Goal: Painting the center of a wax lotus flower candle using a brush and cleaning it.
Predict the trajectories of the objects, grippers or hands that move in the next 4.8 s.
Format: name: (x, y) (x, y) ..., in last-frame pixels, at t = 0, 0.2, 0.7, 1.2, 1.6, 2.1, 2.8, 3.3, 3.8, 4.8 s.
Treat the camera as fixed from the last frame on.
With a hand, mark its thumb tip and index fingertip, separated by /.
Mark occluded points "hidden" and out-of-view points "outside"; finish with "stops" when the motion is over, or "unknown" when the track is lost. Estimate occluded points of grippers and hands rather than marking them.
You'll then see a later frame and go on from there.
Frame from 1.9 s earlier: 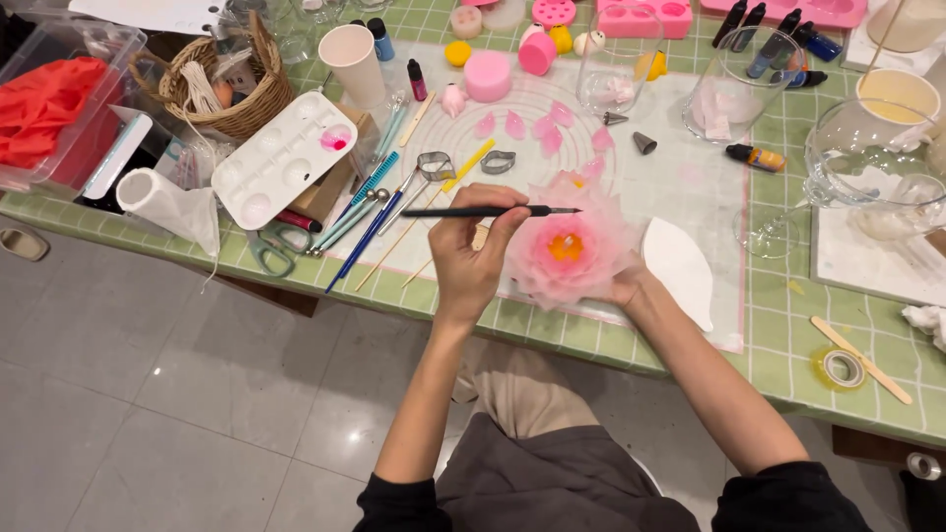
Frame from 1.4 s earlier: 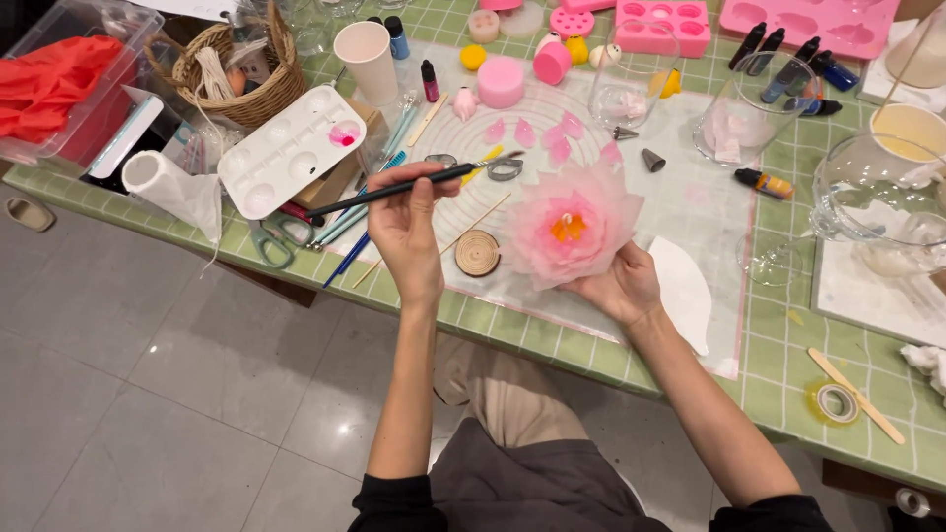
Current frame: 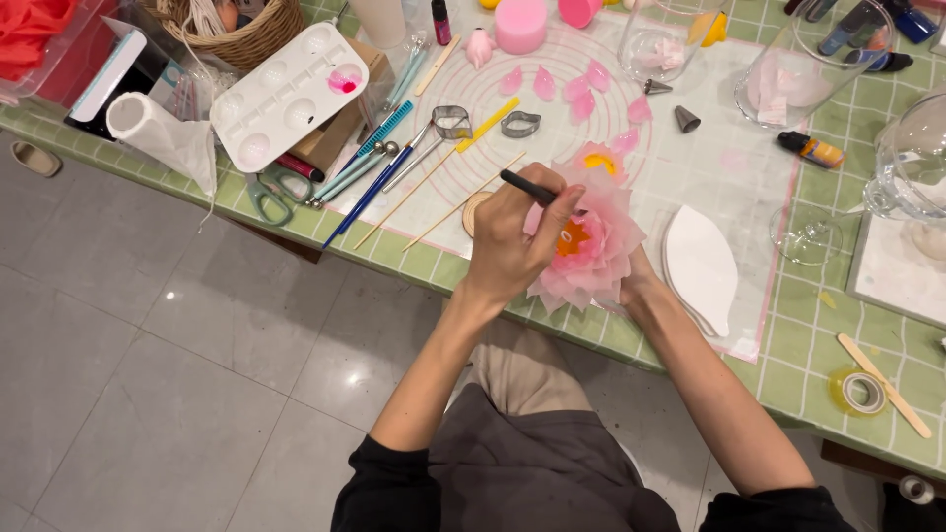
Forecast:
black paintbrush: (541, 194) (534, 183) (527, 182) (534, 197) (555, 208) (608, 169) (592, 170) (593, 171) (552, 195) (525, 197)
left hand: (575, 191)/(561, 195) (570, 180)/(558, 187) (564, 184)/(554, 193) (571, 201)/(560, 206) (595, 211)/(578, 205) (620, 198)/(611, 168) (612, 201)/(599, 156) (610, 202)/(597, 157) (586, 209)/(571, 207) (555, 193)/(543, 201)

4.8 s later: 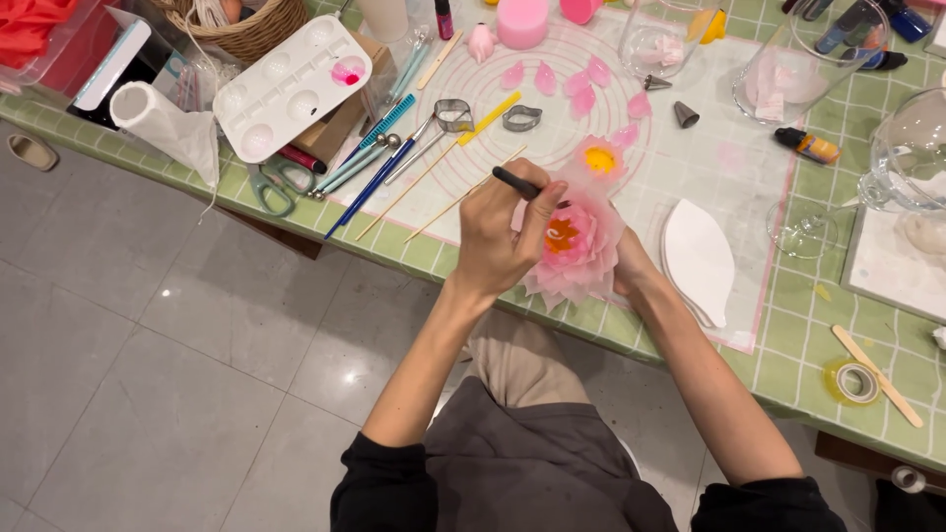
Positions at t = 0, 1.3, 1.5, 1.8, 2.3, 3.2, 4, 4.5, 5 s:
large pink wax lotus candle: (566, 241) (579, 222) (579, 222) (581, 214) (583, 215) (580, 215) (581, 213) (570, 237) (569, 234)
black paintbrush: (528, 188) (500, 186) (511, 209) (549, 248) (536, 253) (527, 241) (539, 246) (472, 230) (481, 226)
left hand: (558, 183)/(545, 191) (535, 175)/(529, 179) (540, 193)/(533, 197) (572, 223)/(558, 222) (563, 230)/(545, 231) (554, 217)/(542, 221) (566, 225)/(551, 227) (496, 212)/(494, 218) (508, 207)/(503, 209)
right hand: (591, 197)/(558, 198) (605, 199)/(576, 196) (602, 201)/(579, 196) (604, 201)/(581, 199) (601, 202)/(578, 199) (605, 196)/(581, 193) (604, 197)/(578, 196) (598, 200)/(573, 200) (595, 200)/(569, 197)

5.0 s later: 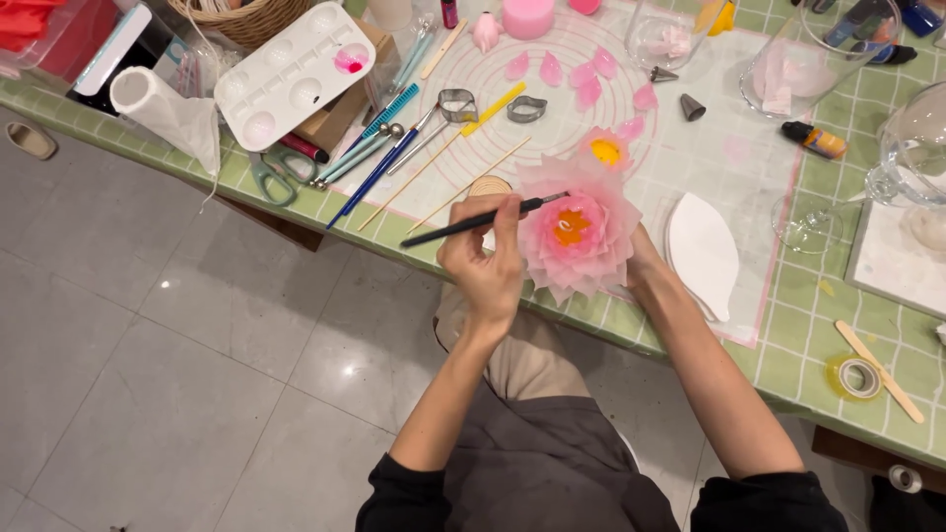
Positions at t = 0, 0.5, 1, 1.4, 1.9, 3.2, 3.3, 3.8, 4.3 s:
black paintbrush: (485, 219) (520, 224) (551, 171) (555, 187) (567, 222) (538, 251) (549, 247) (532, 235) (527, 229)
left hand: (512, 199)/(507, 202) (555, 207)/(545, 207) (580, 178)/(562, 187) (589, 188)/(565, 197) (599, 217)/(577, 220) (579, 238)/(563, 241) (581, 233)/(563, 239) (567, 223)/(560, 224) (560, 221)/(555, 224)

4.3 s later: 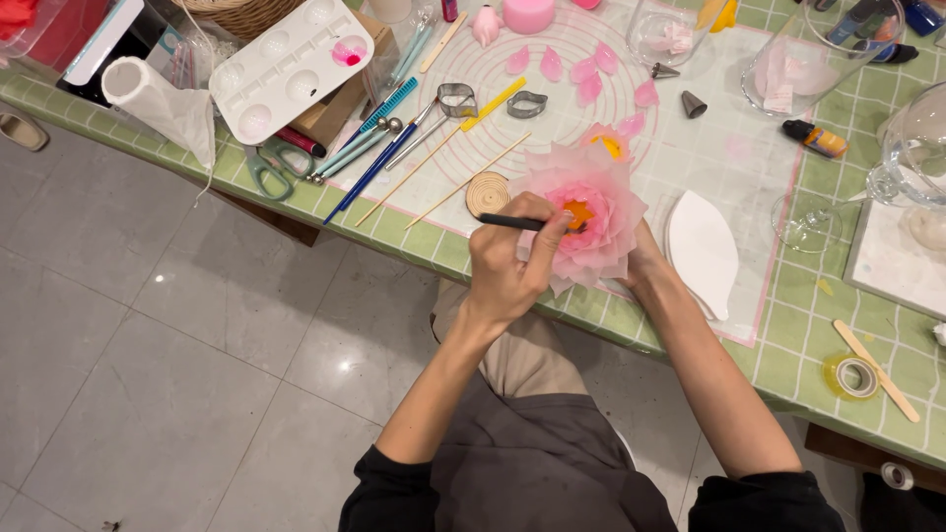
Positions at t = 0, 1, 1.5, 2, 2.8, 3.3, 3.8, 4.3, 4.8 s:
large pink wax lotus candle: (578, 216) (583, 218) (581, 217) (579, 217) (694, 237) (790, 348) (753, 282) (655, 199) (544, 176)
black paintbrush: (528, 225) (549, 194) (531, 201) (529, 235) (503, 241) (677, 347) (635, 326) (577, 259) (499, 254)
white tissue roll: (146, 95) (146, 95) (146, 95) (146, 95) (146, 95) (146, 95) (146, 95) (146, 95) (185, 108)
left hand: (562, 217)/(557, 219) (577, 197)/(567, 198) (559, 201)/(551, 206) (563, 229)/(549, 230) (544, 219)/(533, 225) (700, 341)/(720, 319) (600, 278)/(615, 266) (310, 95)/(307, 86) (257, 93)/(245, 125)
right hand: (601, 187)/(575, 184) (597, 189)/(570, 187) (600, 189)/(572, 187) (601, 188)/(577, 182) (749, 240)/(698, 203) (814, 347)/(783, 304) (785, 286)/(738, 247) (674, 176)/(636, 162) (570, 161)/(532, 161)

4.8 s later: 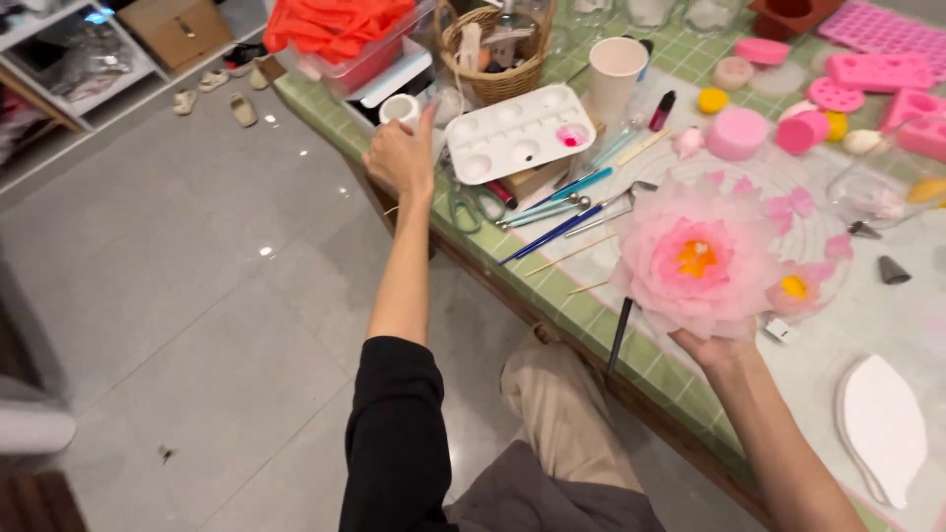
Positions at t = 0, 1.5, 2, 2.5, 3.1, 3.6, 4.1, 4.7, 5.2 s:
large pink wax lotus candle: (695, 259) (703, 277) (708, 282) (670, 295) (691, 288) (680, 292) (665, 294) (662, 297) (667, 287)
black paintbrush: (624, 319) (639, 334) (644, 338) (615, 359) (628, 345) (619, 349) (601, 353) (601, 368) (602, 355)
white tissue roll: (399, 117) (388, 85) (368, 74) (395, 69) (373, 70) (360, 80) (358, 89) stops
small piece of white tissue: hidden hidden hidden hidden hidden hidden (357, 111) (604, 274) (659, 306)
left hand: (434, 112)/(411, 136) (386, 126)/(372, 101) (352, 92)/(342, 93) (383, 87)/(373, 89) (394, 118)/(368, 106) (392, 113)/(371, 94) (384, 114)/(375, 89) (615, 300)/(625, 259) (638, 293)/(663, 299)
right hand: (730, 252)/(685, 240) (724, 258)/(686, 246) (730, 261)/(685, 248) (714, 292)/(678, 272) (738, 311)/(690, 259) (722, 278)/(668, 257) (713, 295)/(677, 272) (705, 281)/(673, 261) (707, 281)/(675, 262)

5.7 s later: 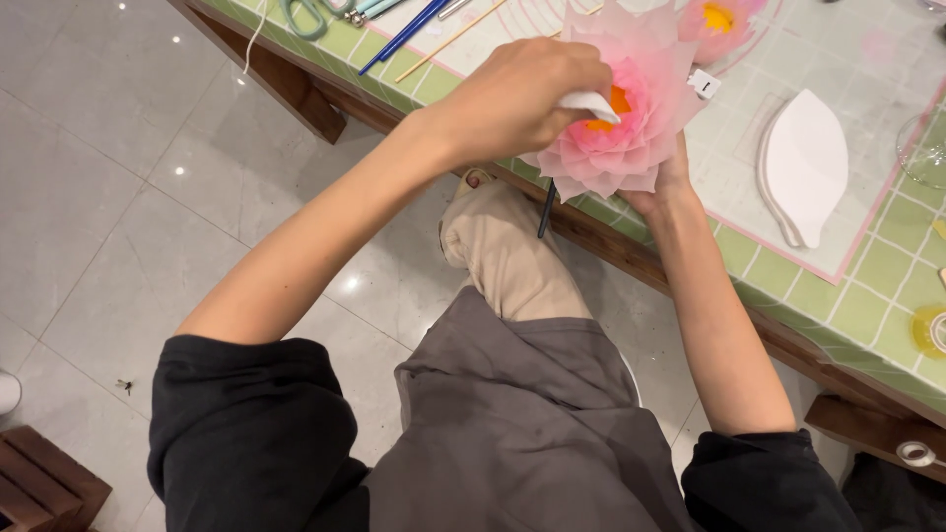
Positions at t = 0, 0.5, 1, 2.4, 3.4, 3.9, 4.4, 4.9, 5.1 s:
large pink wax lotus candle: (616, 103) (619, 106) (623, 100) (622, 102) (630, 130) (607, 124) stops
black paintbrush: (548, 202) (548, 202) (548, 201) (547, 199) (565, 230) (557, 241) stops
small piece of white tissue: (591, 105) (601, 126) hidden (618, 107) (639, 123) (641, 129) (643, 134) (628, 122) (633, 125)
left hand: (590, 114)/(602, 90) (573, 114)/(597, 112) (594, 108)/(590, 107) (587, 101)/(598, 99) (626, 125)/(626, 110) (628, 160)/(669, 112) (633, 131)/(662, 99) (624, 134)/(640, 98) (625, 134)/(645, 101)
right hand: (654, 88)/(617, 76) (654, 89)/(619, 74) (656, 87)/(614, 77) (656, 87)/(617, 75) (652, 100)/(632, 82) (651, 113)/(622, 102) (645, 109)/(619, 99) (635, 118)/(619, 79) (633, 107)/(617, 86)

